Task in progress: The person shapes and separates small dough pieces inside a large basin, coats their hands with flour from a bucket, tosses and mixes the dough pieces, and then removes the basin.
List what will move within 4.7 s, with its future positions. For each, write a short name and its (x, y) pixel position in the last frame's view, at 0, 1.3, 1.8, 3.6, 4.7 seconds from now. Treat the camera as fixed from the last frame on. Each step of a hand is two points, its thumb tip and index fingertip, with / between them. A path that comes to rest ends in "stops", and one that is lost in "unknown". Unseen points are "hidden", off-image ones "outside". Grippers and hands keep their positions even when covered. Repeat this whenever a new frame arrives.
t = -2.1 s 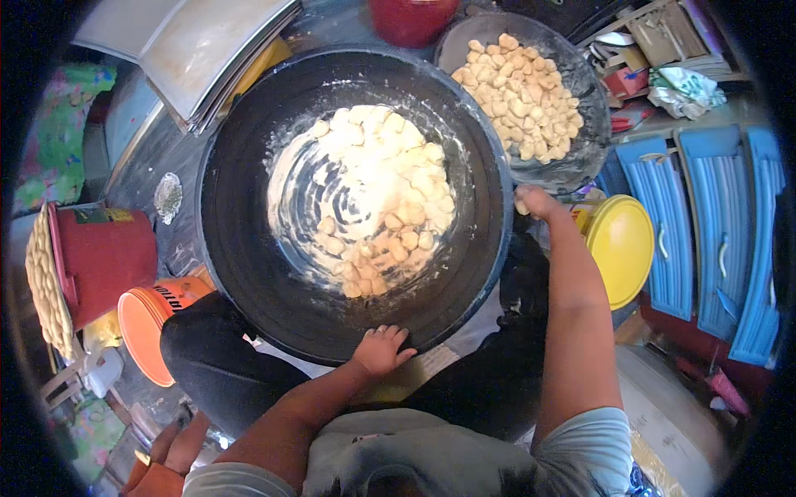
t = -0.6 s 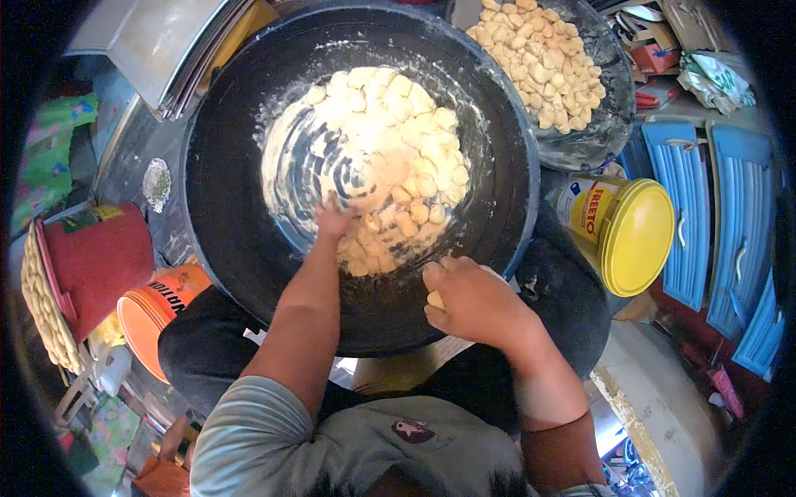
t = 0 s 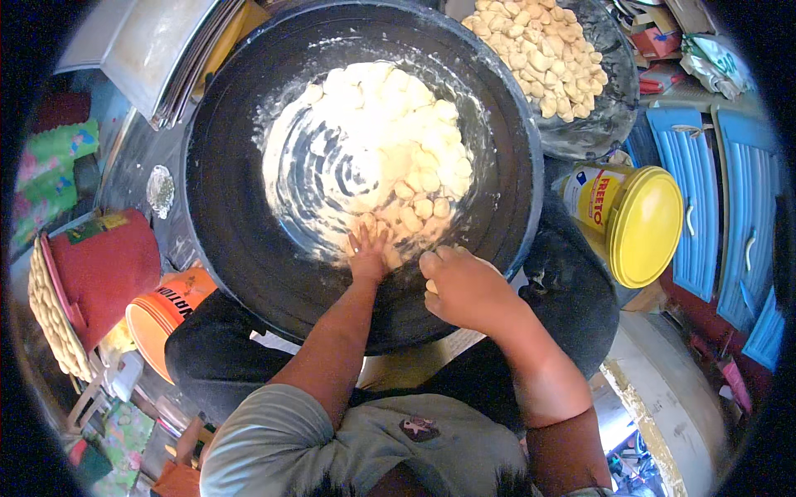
handful of dough pieces: (374, 241) (428, 429) (690, 157) hidden hidden
handful of dough pieces: (420, 207) (420, 207) (420, 207) (428, 207) (365, 188)
left hand: (382, 262)/(385, 232) (353, 252)/(346, 226) (590, 112)/(573, 53) (423, 230)/(419, 192) (379, 211)/(370, 182)
right hand: (433, 293)/(437, 273) (398, 254)/(386, 236) (614, 185)/(650, 152) (486, 244)/(494, 192) (539, 158)/(600, 142)

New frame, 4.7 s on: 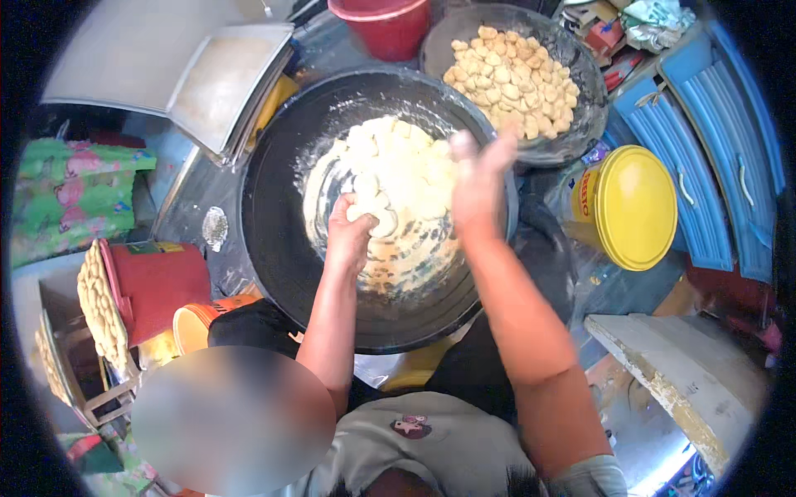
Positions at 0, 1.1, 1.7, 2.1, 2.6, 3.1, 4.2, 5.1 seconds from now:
large black basin: (377, 209) (377, 209) (386, 205) (389, 209) (386, 210) (385, 212) (401, 209) (395, 213)
left hand: (376, 217)/(367, 197) (346, 254)/(346, 207) (292, 225)/(282, 202) (273, 253)/(243, 240) (261, 250)/(237, 249) (261, 251)/(237, 251) (255, 233)/(240, 224) (264, 245)/(255, 225)
right hand: (457, 143)/(510, 120) (511, 108)/(490, 102) (503, 182)/(531, 167) (509, 176)/(535, 169) (508, 179)/(537, 175) (509, 177)/(538, 173) (404, 132)/(398, 117) (370, 181)/(376, 169)

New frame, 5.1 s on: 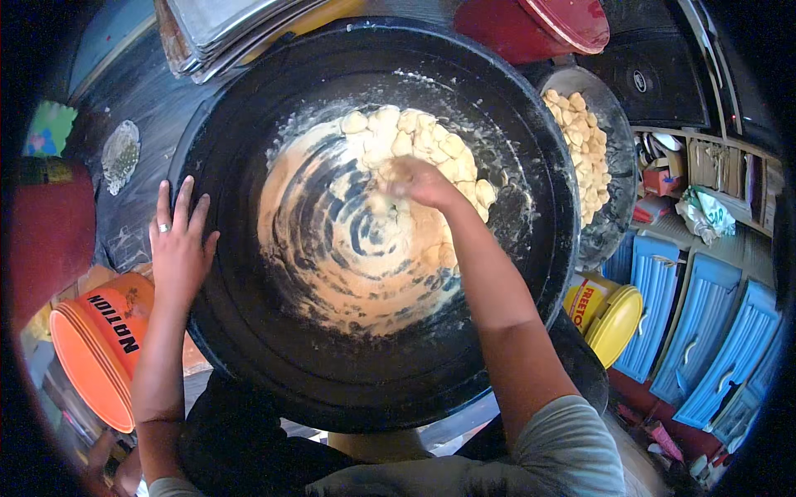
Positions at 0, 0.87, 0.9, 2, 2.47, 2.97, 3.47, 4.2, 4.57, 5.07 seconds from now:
pile of pale dough pieces: (429, 159) (450, 171) (450, 171) (447, 168) (443, 170) (444, 167) (438, 173) (433, 168) (432, 167) (440, 165)
right hand: (390, 191)/(396, 172) (407, 162)/(409, 137) (406, 162)/(407, 138) (402, 184)/(405, 166) (375, 177)/(377, 160) (378, 156)/(388, 132) (361, 212)/(358, 194) (434, 191)/(441, 176) (430, 194)/(436, 175) (411, 208)/(422, 183)

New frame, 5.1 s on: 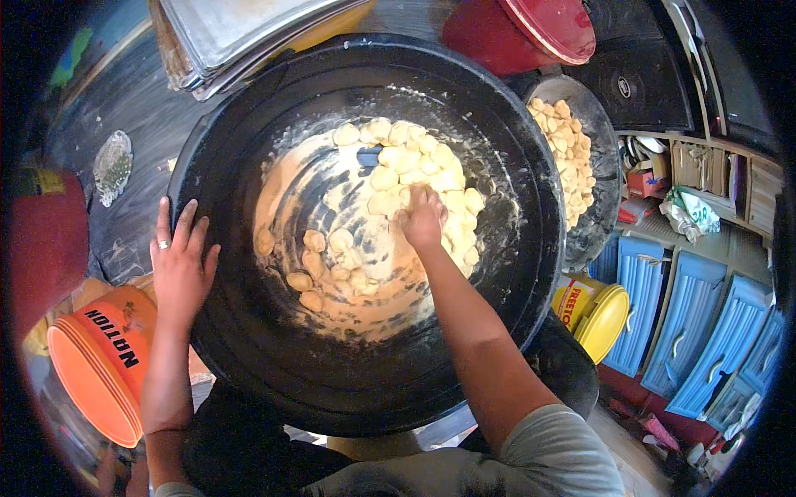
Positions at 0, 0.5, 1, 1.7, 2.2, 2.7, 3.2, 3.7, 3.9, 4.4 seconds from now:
pile of pale dough pieces: (423, 175) (413, 179) (419, 182) (418, 188) (416, 183) (419, 191) (411, 190) (408, 188) (411, 175) (413, 193)
left hand: (208, 247)/(200, 220) (209, 248)/(201, 220) (209, 250)/(201, 223) (208, 249)/(199, 223) (211, 246)/(202, 220) (207, 250)/(198, 225) (205, 250)/(198, 223) (209, 247)/(202, 219) (207, 250)/(199, 224) (211, 218)/(197, 161)
right hand: (396, 218)/(406, 194) (427, 223)/(433, 200) (453, 216)/(458, 209) (412, 261)/(415, 240) (430, 220)/(440, 203) (393, 255)/(397, 240) (422, 181)/(427, 170) (433, 172)/(433, 155) (396, 204)/(395, 193) (391, 196)/(393, 177)

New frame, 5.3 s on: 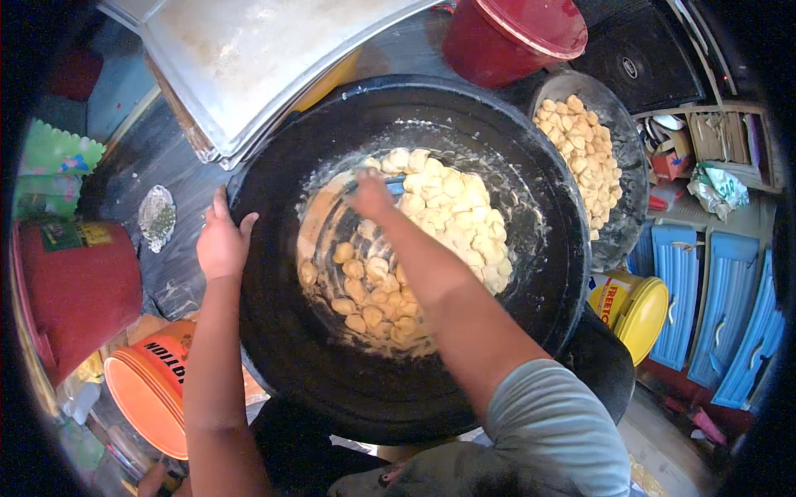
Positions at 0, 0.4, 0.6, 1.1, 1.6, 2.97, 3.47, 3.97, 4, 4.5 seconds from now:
right hand: (350, 201)/(364, 172) (356, 319)/(354, 311) (396, 240)/(399, 234) (379, 199)/(387, 175) (351, 279)/(342, 266) (448, 191)/(450, 174) (422, 221)/(426, 207) (441, 201)/(441, 205) (435, 211)/(437, 212) (453, 203)/(460, 193)

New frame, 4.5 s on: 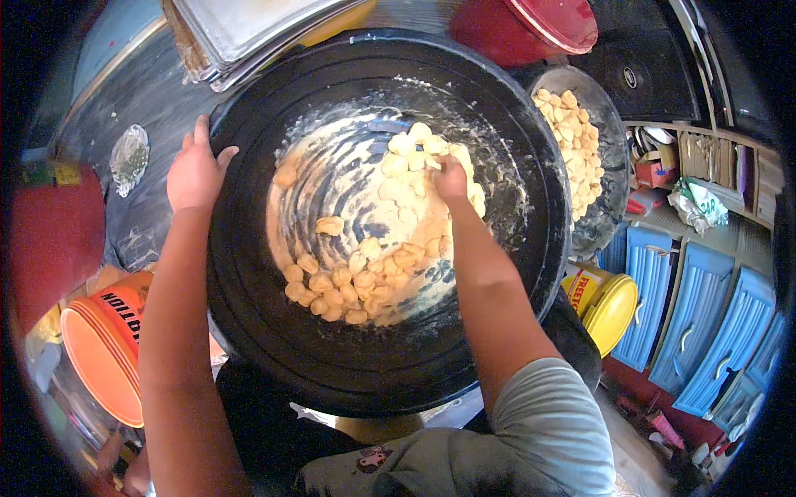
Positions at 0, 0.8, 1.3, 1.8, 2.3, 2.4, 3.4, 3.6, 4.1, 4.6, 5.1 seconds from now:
pile of pale dough pieces: (425, 184) (442, 189) (446, 191) (446, 192) (445, 197) (440, 195) (436, 205) (457, 194) (452, 197) (438, 201) (444, 209)
left hand: (233, 146)/(205, 115) (225, 149)/(194, 119) (226, 146)/(197, 116) (227, 145)/(198, 115) (227, 145)/(196, 114) (225, 146)/(194, 116) (220, 149)/(188, 120) (232, 141)/(200, 110) stops
right hand: (430, 172)/(439, 163) (383, 184)/(390, 168) (400, 191)/(412, 178) (399, 209)/(408, 191) (392, 218)/(390, 213) (381, 222)/(377, 216) (332, 245)/(318, 214) (375, 175)/(378, 160) (382, 183)/(385, 156) (458, 165)/(460, 156) (454, 214)/(456, 208)

